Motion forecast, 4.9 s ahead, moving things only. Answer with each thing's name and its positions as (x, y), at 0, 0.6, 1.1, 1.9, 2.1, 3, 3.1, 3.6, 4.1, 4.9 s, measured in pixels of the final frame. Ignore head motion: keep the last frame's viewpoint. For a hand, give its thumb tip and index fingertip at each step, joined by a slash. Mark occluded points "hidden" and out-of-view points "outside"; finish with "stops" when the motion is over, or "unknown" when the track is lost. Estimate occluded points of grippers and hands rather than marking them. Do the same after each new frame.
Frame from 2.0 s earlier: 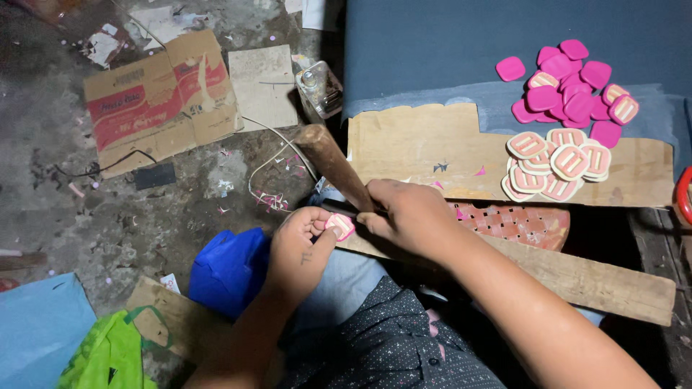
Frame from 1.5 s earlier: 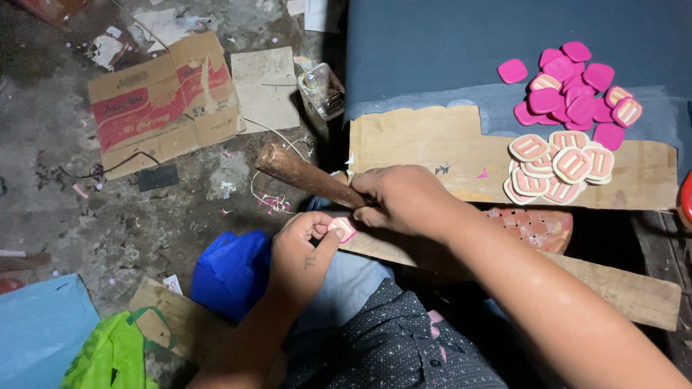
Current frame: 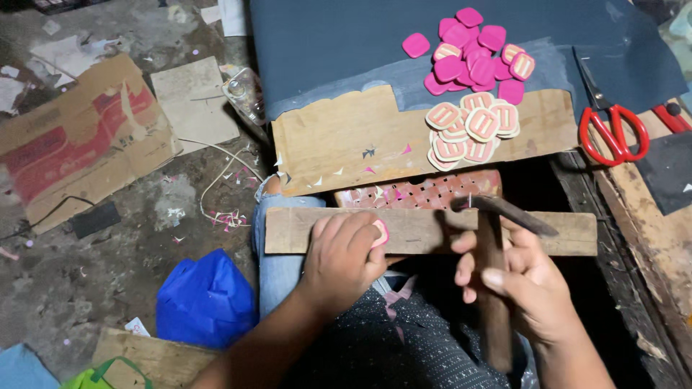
wooden-handled hammer: (492, 254) (454, 265) (457, 256) (458, 239) (453, 239) (447, 246) (435, 252) (441, 244) (455, 256) (453, 268)
left hand: (377, 248)/(375, 232) (389, 248)/(389, 233) (391, 248)/(390, 235) (387, 254)/(385, 242) (385, 255)/(385, 240) (383, 257)/(385, 240) (384, 258)/(386, 240) (394, 259)/(384, 244) (391, 250)/(390, 228) (369, 258)/(370, 243)
right hand: (491, 273)/(487, 221) (451, 236)/(440, 230) (437, 251)/(434, 237) (445, 220)/(429, 203) (436, 235)/(435, 206) (425, 249)/(428, 224) (412, 254)/(409, 229) (422, 242)/(417, 204) (440, 262)/(437, 240) (433, 267)/(439, 236)

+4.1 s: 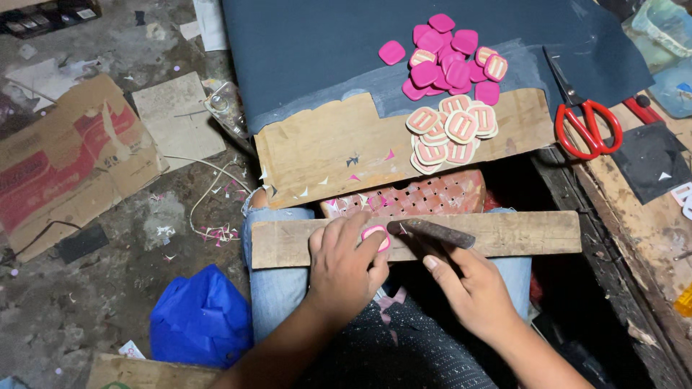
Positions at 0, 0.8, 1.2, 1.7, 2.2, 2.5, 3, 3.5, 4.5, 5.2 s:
wooden-handled hammer: (446, 257) (444, 270) (427, 269) (429, 256) (455, 257) (457, 264) (442, 264) (452, 268) (447, 252) (449, 250)
pink covered buckle: (375, 239) (362, 246) (362, 247) (369, 237) (374, 239) (375, 238) (374, 238) (361, 232) (365, 232) (469, 98)
left hand: (382, 256)/(379, 235) (361, 265)/(360, 250) (360, 267)/(362, 254) (375, 256)/(371, 243) (381, 257)/(375, 249) (384, 258)/(375, 251) (391, 258)/(375, 244) (361, 239)/(358, 217) (354, 238)/(359, 221) (383, 218)/(378, 205)
right hand: (431, 264)/(428, 242) (424, 270)/(428, 238) (410, 275)/(408, 249) (406, 263)/(416, 260) (433, 261)/(432, 237) (430, 264)/(430, 237) (424, 272)/(420, 252) (446, 247)/(428, 246) (437, 266)/(436, 230) (475, 94)/(467, 90)

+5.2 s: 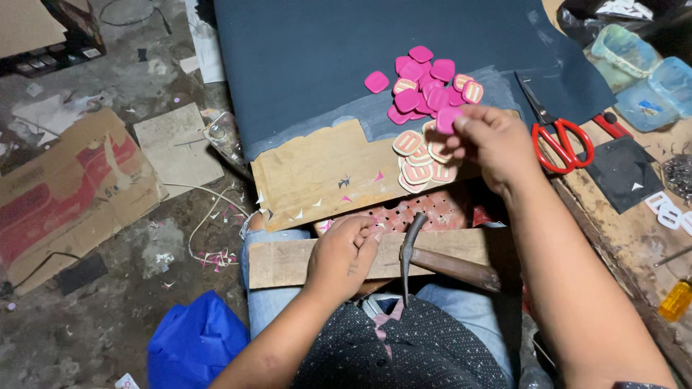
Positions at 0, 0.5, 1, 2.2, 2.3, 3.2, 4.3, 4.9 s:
pink covered buckle: (450, 120) (453, 95) stops
pink and cream buckle piece: (440, 148) (444, 151) (448, 165) (378, 249) (379, 249) (375, 254) (380, 246) (373, 258)
left hand: (376, 235)/(371, 223) (372, 239)/(370, 228) (372, 238)/(370, 228) (379, 252)/(380, 246) (377, 252)/(383, 244) (380, 260)/(383, 254) (383, 258)/(378, 245) (376, 261)/(380, 253)
right hand: (456, 116)/(449, 113) (433, 151)/(450, 133) (433, 164)/(450, 153) (394, 237)/(390, 237) (398, 235)/(395, 238) (399, 242)/(390, 246) (402, 242)/(395, 243) (396, 249)/(391, 250)

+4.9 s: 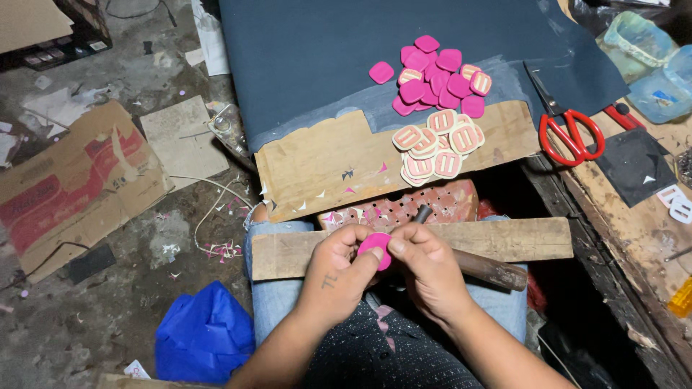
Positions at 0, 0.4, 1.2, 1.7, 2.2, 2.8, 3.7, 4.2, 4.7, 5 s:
pink and cream buckle piece: (375, 251) (377, 252) (382, 240) (388, 260) (385, 267) (386, 273) (372, 270) (379, 273) stops
left hand: (378, 254)/(383, 246) (379, 255)/(373, 232) (371, 241)/(371, 234) (382, 261)/(385, 241) (379, 262)/(385, 251) (389, 270)/(386, 266) (376, 265)/(377, 269) (382, 269)/(382, 270) stops
right hand: (399, 242)/(394, 242) (397, 244)/(393, 242) (395, 253)/(397, 249) (408, 239)/(396, 249) (403, 256)/(394, 265) (406, 263)/(397, 268) (394, 265)/(386, 275) (399, 264)/(392, 275) (399, 263)/(390, 274) (401, 261)/(398, 275)

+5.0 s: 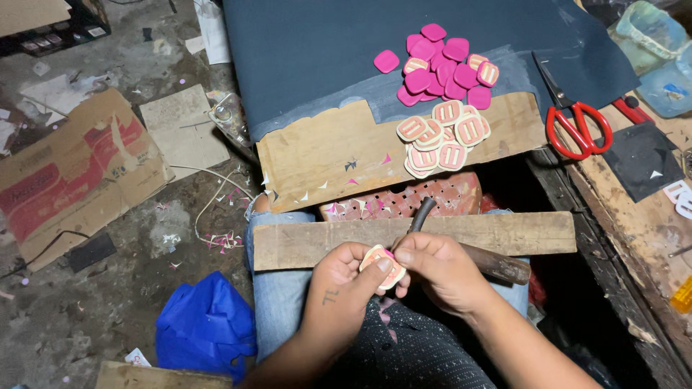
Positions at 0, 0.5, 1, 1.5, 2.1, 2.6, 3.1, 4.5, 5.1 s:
left hand: (383, 262)/(384, 262) (380, 261)/(380, 264) (379, 260)/(378, 262) (387, 267)/(382, 259) (381, 265)/(388, 255) (385, 272)/(390, 270) (380, 270)/(385, 269) (382, 268)/(382, 248) (380, 261)/(378, 244)
right hand: (403, 253)/(400, 267) (397, 256)/(391, 269) (396, 255)/(393, 267) (407, 261)/(393, 266) (404, 263)/(395, 251) (405, 258)/(397, 263) (402, 258)/(392, 263) (399, 251)/(390, 262) (401, 262)/(389, 254)

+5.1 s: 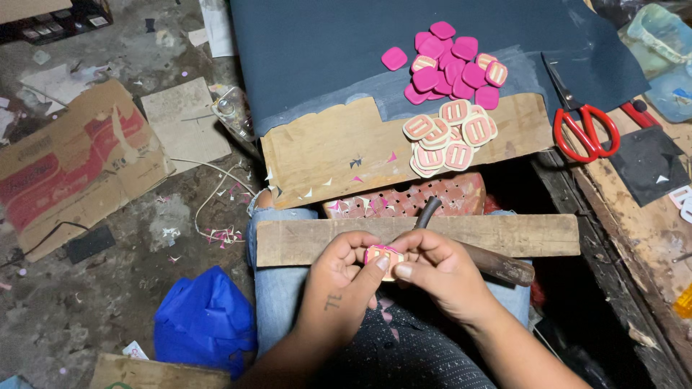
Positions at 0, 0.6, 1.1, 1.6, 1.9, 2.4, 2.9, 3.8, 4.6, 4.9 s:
pink and cream buckle piece: (384, 261) (390, 278) (390, 275) (388, 276) (389, 278) (381, 271) (376, 267) (384, 273) (381, 269) (390, 269)
left hand: (383, 260)/(381, 243) (390, 273)/(387, 259) (389, 269)/(385, 261) (397, 277)/(388, 259) (391, 273)/(387, 261) (387, 267)/(378, 254) (381, 264)/(373, 251) (385, 269)/(384, 254) (388, 264)/(378, 256) (390, 269)/(390, 254)
right hand: (404, 261)/(392, 253) (405, 262)/(400, 266) (405, 258)/(396, 270) (401, 253)/(399, 263) (405, 260)/(400, 269) (402, 259)/(391, 266) (399, 262)/(387, 262) (403, 255)/(393, 263) (400, 260)/(392, 269) (411, 250)/(396, 261)

